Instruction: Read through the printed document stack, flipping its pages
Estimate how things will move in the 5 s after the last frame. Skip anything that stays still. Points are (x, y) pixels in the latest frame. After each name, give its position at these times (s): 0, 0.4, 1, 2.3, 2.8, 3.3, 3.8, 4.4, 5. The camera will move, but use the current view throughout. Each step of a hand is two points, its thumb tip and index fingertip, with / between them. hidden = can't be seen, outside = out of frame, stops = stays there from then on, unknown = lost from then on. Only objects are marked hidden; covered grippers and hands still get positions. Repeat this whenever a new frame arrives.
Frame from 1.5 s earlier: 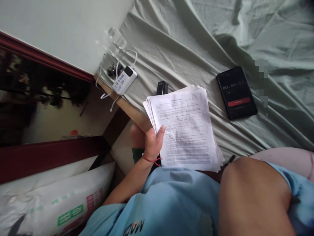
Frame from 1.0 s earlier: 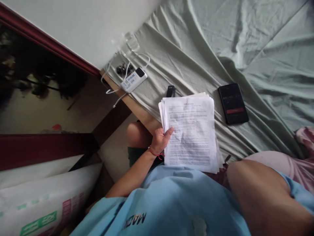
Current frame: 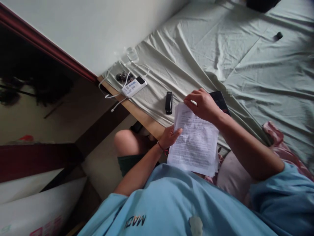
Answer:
stack of printed white papers: (194, 140) (195, 140) (194, 139) (195, 142) (194, 139) (193, 138) (189, 136) (185, 133) (187, 134)
left hand: (182, 129)/(179, 134) (179, 126)/(180, 133) (177, 125)/(181, 125) (185, 120)/(183, 121) (183, 117)/(182, 119) (181, 118)/(179, 119) (174, 116)/(175, 115) (167, 114)/(169, 112) (174, 126)/(177, 125)
right hand: (185, 101)/(184, 105) (183, 104)/(182, 107) (176, 104)/(177, 109) (176, 110)/(174, 113) (175, 107)/(177, 111) (176, 108)/(169, 102) (194, 108)/(191, 105) (204, 107)/(200, 105) (202, 117)/(200, 120)

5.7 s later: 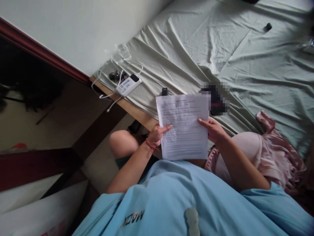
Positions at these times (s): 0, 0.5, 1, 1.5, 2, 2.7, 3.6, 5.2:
stack of printed white papers: (184, 127) (181, 124) (194, 128) (195, 136) (192, 133) stops
left hand: (173, 126)/(174, 123) (171, 120)/(171, 120) (173, 129)/(174, 136) (170, 122)/(168, 127) (166, 121)/(164, 125) (164, 112)/(162, 114) (163, 108)/(162, 109) (160, 110)/(165, 101)

